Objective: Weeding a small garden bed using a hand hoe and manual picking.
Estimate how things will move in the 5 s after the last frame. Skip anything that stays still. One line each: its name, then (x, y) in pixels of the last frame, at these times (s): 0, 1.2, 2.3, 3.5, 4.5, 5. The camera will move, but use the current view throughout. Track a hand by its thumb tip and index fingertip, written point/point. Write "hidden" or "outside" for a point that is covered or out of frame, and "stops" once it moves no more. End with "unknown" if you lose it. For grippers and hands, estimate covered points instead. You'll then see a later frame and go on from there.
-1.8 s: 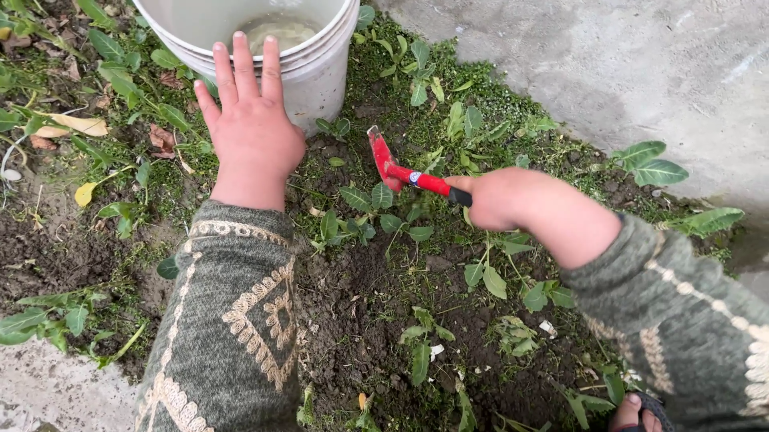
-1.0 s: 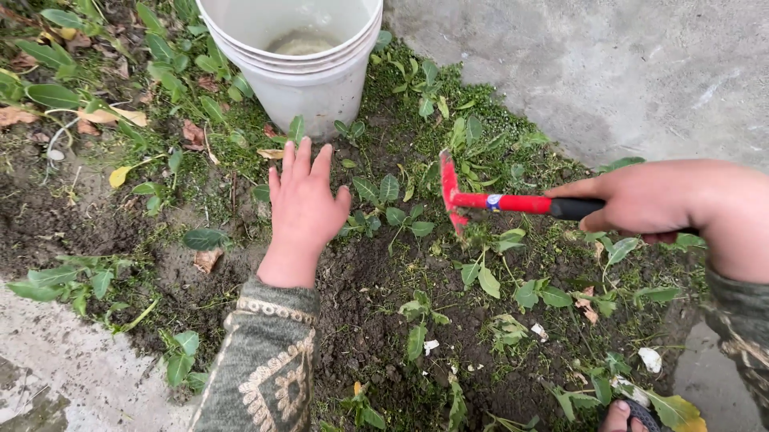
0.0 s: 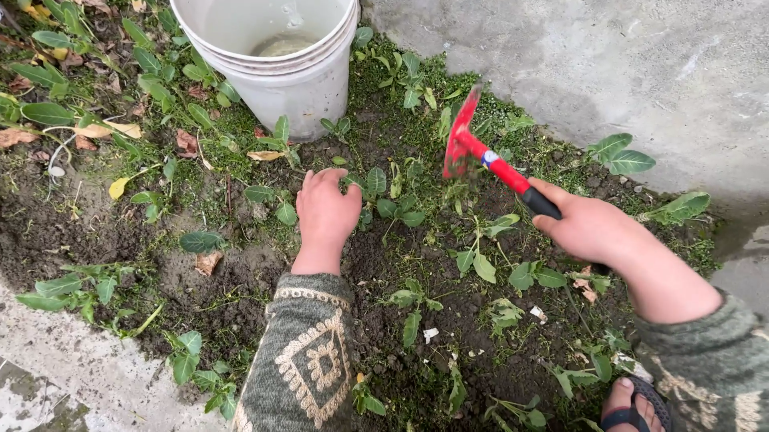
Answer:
red hand hoe with black grip: (499, 167) (510, 195) (469, 198) (475, 214) (481, 206) (470, 190)
left hand: (354, 187)/(346, 176) (373, 188)/(368, 174) (385, 193)/(380, 180) (446, 241)/(453, 236) (438, 245)/(449, 235) (432, 245)/(446, 233)
right hand: (534, 228)/(533, 193) (550, 255)/(546, 223) (492, 237)/(495, 221) (519, 265)/(513, 231) (513, 237)/(506, 225) (485, 176)/(482, 168)

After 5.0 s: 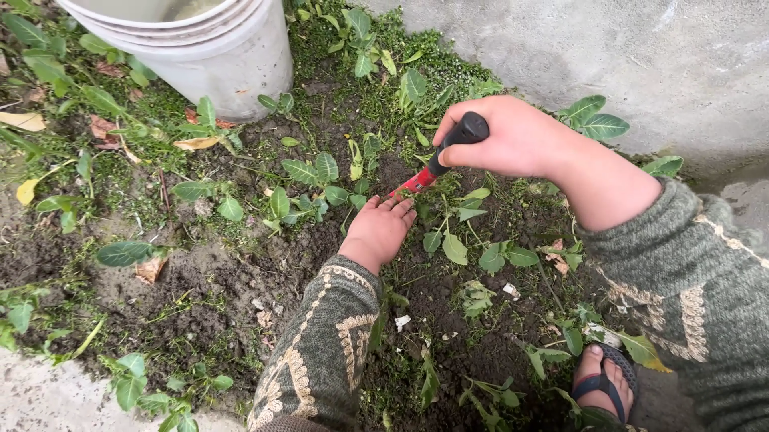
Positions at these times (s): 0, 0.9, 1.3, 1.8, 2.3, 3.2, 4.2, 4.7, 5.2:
red hand hoe with black grip: (427, 175) (408, 192) (460, 186) (601, 192) (643, 205) (635, 213) hidden hidden (639, 234)
left hand: (398, 229)/(413, 214) (374, 240)/(379, 224) (376, 235)/(380, 212) (383, 234)/(398, 209) (385, 281)/(423, 231) (445, 227)/(436, 205) (417, 252)/(416, 210) (400, 201)/(400, 192) (402, 206)/(414, 189)
right hand: (442, 159)/(439, 149) (435, 197)/(422, 187) (541, 299)/(489, 270) (709, 307)/(704, 262) outside outside unknown

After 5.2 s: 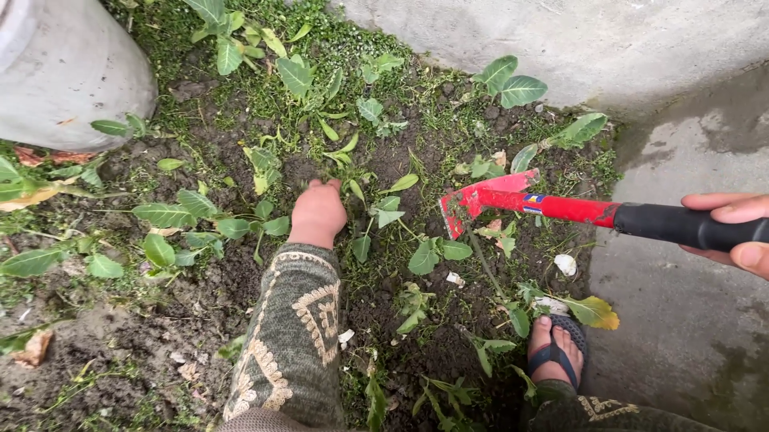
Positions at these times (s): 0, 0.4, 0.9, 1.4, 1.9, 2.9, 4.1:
red hand hoe with black grip: (570, 209) (547, 207) (523, 226) (471, 250) (255, 273) (291, 212) (250, 301)
clump of small stringy weeds: (327, 175) (340, 188) (316, 194) (194, 195) outside hidden hidden
pale green leaf: (385, 251) (385, 251) (385, 251) (385, 251) (385, 251) (385, 251) outside
left hand: (324, 213)/(337, 188) (322, 216)/(333, 188) (302, 204)/(298, 182) (177, 225)/(169, 184) outside outside outside
right hand: (737, 251)/(714, 220) (700, 238)/(679, 212) (662, 251)/(644, 226) (613, 278)/(595, 247) (405, 299)/(379, 262) (414, 202)/(394, 174) (367, 309)/(343, 280)

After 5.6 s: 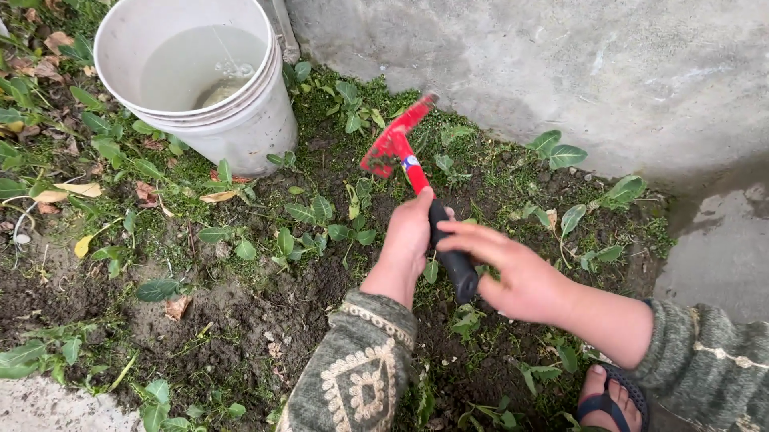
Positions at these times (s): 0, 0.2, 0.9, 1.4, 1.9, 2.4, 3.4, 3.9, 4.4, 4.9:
red hand hoe with black grip: (418, 180) (415, 167) (448, 113) (407, 94) (362, 88) (375, 99) (404, 99) (410, 100) (429, 108) (465, 108)
left hand: (428, 186)/(439, 202) (435, 183)/(439, 193) (308, 146)/(296, 98) (274, 137)/(246, 75) (272, 140)/(245, 76) (274, 141)/(249, 76) (277, 135)/(250, 68) (275, 138)/(249, 70) (279, 136)/(252, 69) (271, 120)/(258, 61)
right hand: (482, 278)/(440, 252) (463, 243)/(460, 215) (471, 189)/(484, 166) (443, 147)/(449, 121) (399, 120)/(388, 93) (422, 123)/(405, 102) (442, 129)/(430, 103) (446, 132)/(436, 108) (464, 145)/(458, 116) (479, 187)/(498, 144)

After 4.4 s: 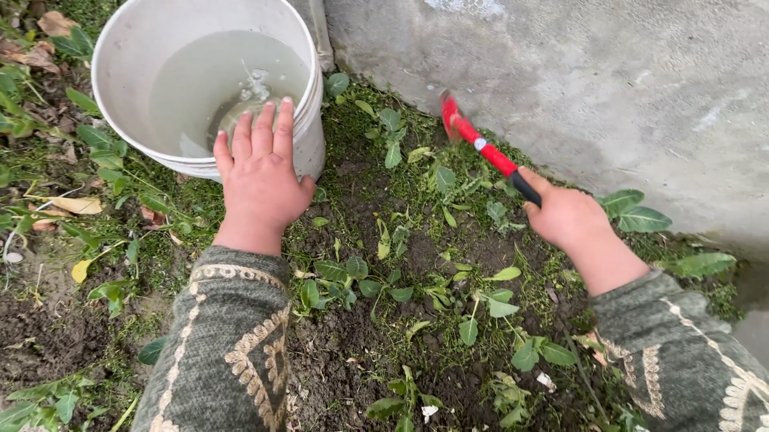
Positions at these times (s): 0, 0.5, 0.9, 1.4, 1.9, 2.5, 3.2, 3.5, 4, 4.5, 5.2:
red hand hoe with black grip: (490, 154) (543, 170) (487, 174) (510, 189) (502, 210) (507, 202) (485, 194) (510, 152) (489, 206) (495, 229) (486, 254)
left hand: (311, 178)/(286, 99) (302, 157)/(292, 86) (307, 153)/(296, 86) (318, 154)/(297, 83) (316, 156)/(295, 86) (313, 156)/(293, 86) (314, 157)/(295, 88) (317, 156)/(296, 87) (318, 155)/(297, 88) (316, 160)/(293, 90) (318, 164)/(296, 92)
right hand: (530, 207)/(523, 166) (551, 270)/(578, 217) (476, 248)/(506, 209) (492, 273)/(530, 230) (504, 283)/(528, 239) (505, 278)/(527, 234) (483, 255)/(502, 217) (484, 231)/(521, 190) (488, 273)/(508, 230) (505, 303)/(523, 254) (525, 317)/(521, 274)

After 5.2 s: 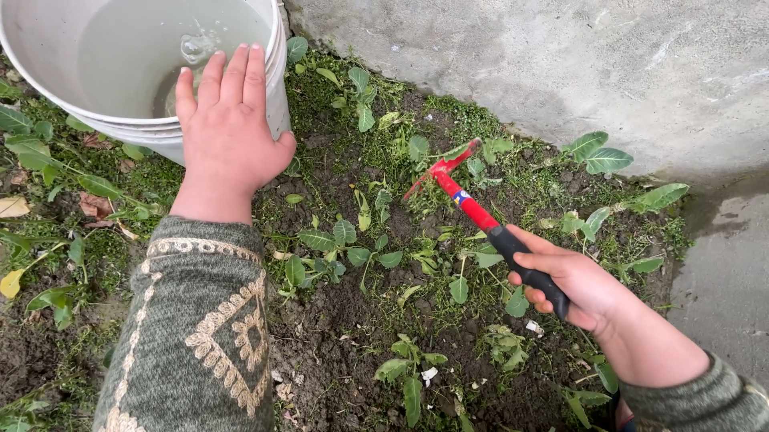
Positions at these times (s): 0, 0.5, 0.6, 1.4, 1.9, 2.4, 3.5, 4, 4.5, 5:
red hand hoe with black grip: (472, 209) (476, 255) (477, 264) (460, 293) (606, 279) (587, 267) (589, 258) (584, 260) (484, 289) (355, 404)
bunch of leafy weeds: hidden hidden hidden (356, 248) (478, 230) (443, 236) (411, 234) (412, 230) (262, 297) outside
left hand: (290, 128)/(257, 47) (303, 157)/(258, 87) (324, 184)/(289, 125) (386, 274)/(347, 265) (513, 255)/(451, 216) (433, 244)/(438, 245) (390, 275)/(400, 249) (401, 241)/(389, 212) (249, 320)/(235, 302) outside
right hand: (518, 263)/(507, 225) (540, 299)/(509, 274) (543, 302)/(504, 283) (571, 347)/(503, 324) (722, 425)/(660, 316) (657, 417)/(635, 305) (685, 384)/(646, 298) (675, 377)/(639, 292) outside/(554, 314) outside/(430, 406)

